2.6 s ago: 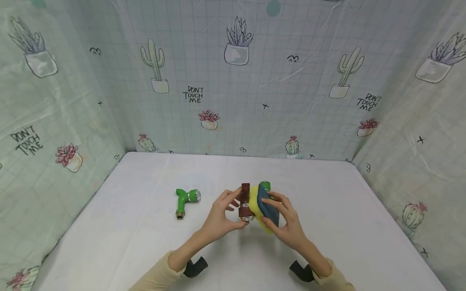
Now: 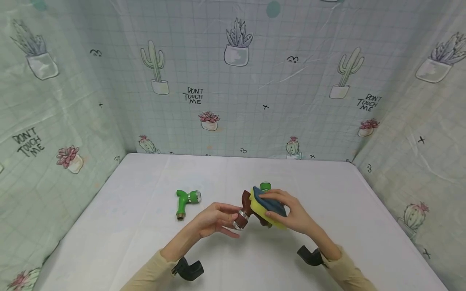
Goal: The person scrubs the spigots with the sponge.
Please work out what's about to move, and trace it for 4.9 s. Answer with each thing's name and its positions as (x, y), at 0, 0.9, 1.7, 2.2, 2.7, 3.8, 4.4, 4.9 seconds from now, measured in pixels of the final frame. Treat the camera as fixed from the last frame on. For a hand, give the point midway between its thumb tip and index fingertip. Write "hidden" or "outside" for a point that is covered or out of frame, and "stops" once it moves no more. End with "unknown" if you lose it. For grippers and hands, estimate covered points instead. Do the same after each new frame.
brown spigot: (246, 207) (243, 207) (250, 210) (237, 197) (231, 193) (260, 221) (265, 223) (266, 225)
blue and yellow sponge: (268, 207) (274, 202) (271, 200) (277, 211) (293, 209) (305, 205) stops
left hand: (240, 214) (234, 213) (239, 214) (226, 201) (218, 190) (257, 203) (265, 201) (268, 210)
right hand: (262, 206) (267, 212) (262, 206) (270, 220) (285, 217) (299, 211) stops

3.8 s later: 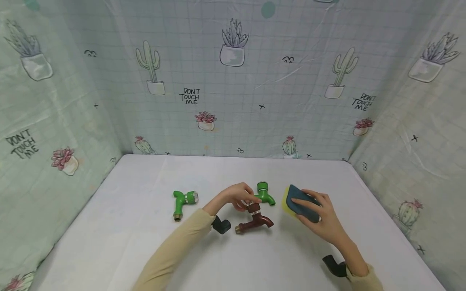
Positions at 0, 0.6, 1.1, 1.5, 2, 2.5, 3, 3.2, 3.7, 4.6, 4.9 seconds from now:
green spigot: (181, 200) (181, 200) (181, 200) (181, 200) (181, 200) (181, 200) (181, 200) (181, 200) (181, 201) (184, 208) (185, 209)
blue and yellow sponge: (301, 204) (302, 203) (301, 203) (301, 203) (300, 204) (294, 207) (287, 211) (285, 213) (284, 215) stops
left hand: (254, 202) (262, 201) (265, 209) (267, 203) (258, 194) (227, 191) (193, 195) (183, 195) (187, 200) (187, 208) (188, 205)
right hand: (295, 210) (295, 209) (296, 209) (295, 209) (293, 210) (288, 212) (281, 216) (278, 218) (277, 220) stops

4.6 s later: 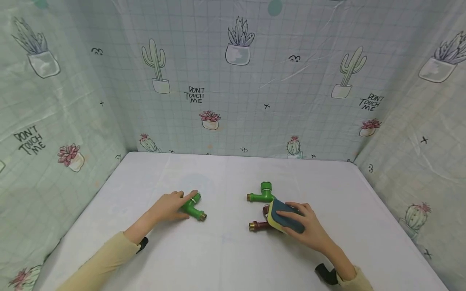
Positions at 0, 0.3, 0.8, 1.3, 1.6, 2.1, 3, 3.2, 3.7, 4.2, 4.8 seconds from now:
green spigot: (189, 207) (190, 207) (194, 206) (212, 204) (222, 206) (233, 212) (240, 213) (240, 212) (238, 213) (234, 208) (235, 211)
blue and yellow sponge: (286, 217) (287, 217) (285, 215) (276, 213) (269, 213) (265, 214) (260, 208) (257, 206) (264, 209) (277, 209) (276, 209)
left hand: (190, 206) (191, 204) (196, 200) (212, 200) (220, 201) (230, 206) (238, 205) (239, 205) (235, 204) (231, 199) (231, 206)
right hand: (279, 222) (279, 222) (278, 220) (268, 221) (262, 222) (259, 225) (249, 218) (246, 217) (254, 217) (268, 218) (267, 218)

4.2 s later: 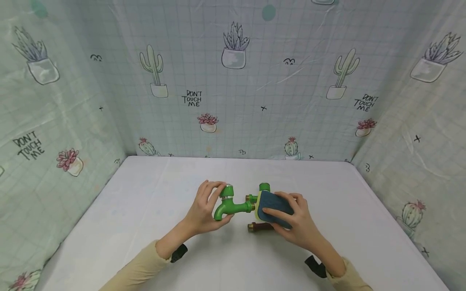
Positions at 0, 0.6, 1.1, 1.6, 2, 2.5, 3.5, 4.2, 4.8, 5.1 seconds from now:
green spigot: (228, 206) (228, 209) (235, 215) (243, 217) (245, 212) (245, 213) (238, 207) (235, 207) (239, 207) (238, 212)
blue and yellow sponge: (275, 209) (273, 209) (276, 209) (279, 204) (282, 196) (265, 198) (258, 209) (256, 212) (260, 213) (260, 205)
left hand: (229, 200) (229, 207) (227, 214) (232, 211) (232, 211) (234, 211) (230, 209) (229, 210) (231, 211) (233, 215)
right hand: (266, 218) (264, 218) (267, 217) (271, 211) (273, 203) (257, 207) (250, 219) (248, 224) (252, 224) (252, 217)

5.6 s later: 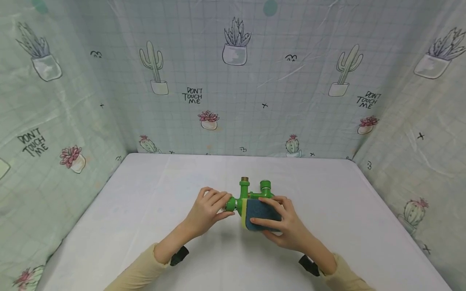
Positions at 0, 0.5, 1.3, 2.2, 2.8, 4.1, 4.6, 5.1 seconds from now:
green spigot: (241, 204) (241, 205) (240, 214) (233, 220) (238, 212) (238, 205) (237, 207) (235, 209)
blue and yellow sponge: (261, 215) (271, 208) (266, 208) (255, 217) (268, 209) (267, 214) (260, 215) (258, 213)
left hand: (231, 207) (228, 207) (233, 216) (235, 214) (235, 213) (232, 206) (234, 207) (237, 209)
right hand: (255, 226) (263, 219) (261, 217) (250, 230) (263, 220) (263, 225) (252, 223) (250, 223)

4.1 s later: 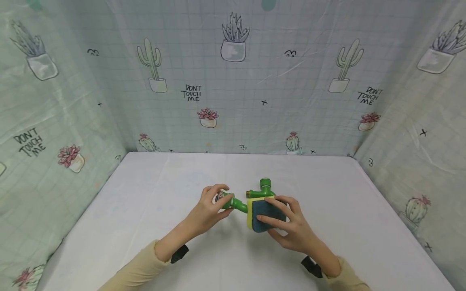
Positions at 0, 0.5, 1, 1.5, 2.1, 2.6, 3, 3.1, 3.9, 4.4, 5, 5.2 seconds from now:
green spigot: (237, 205) (236, 207) (234, 208) (239, 205) (240, 210) (244, 212) (244, 214) (245, 213) (243, 204) (245, 203) (246, 210) (246, 209)
blue and yellow sponge: (267, 214) (259, 214) (257, 213) (264, 210) (268, 208) (269, 206) (268, 202) (267, 201) (256, 218) (255, 225) (269, 201) (270, 198)
left hand: (231, 205) (233, 207) (236, 208) (239, 206) (234, 211) (234, 216) (237, 216) (237, 215) (233, 210) stops
right hand: (262, 225) (251, 223) (249, 222) (255, 219) (261, 216) (262, 214) (263, 207) (263, 207) (252, 227) (253, 232) (265, 207) (267, 205)

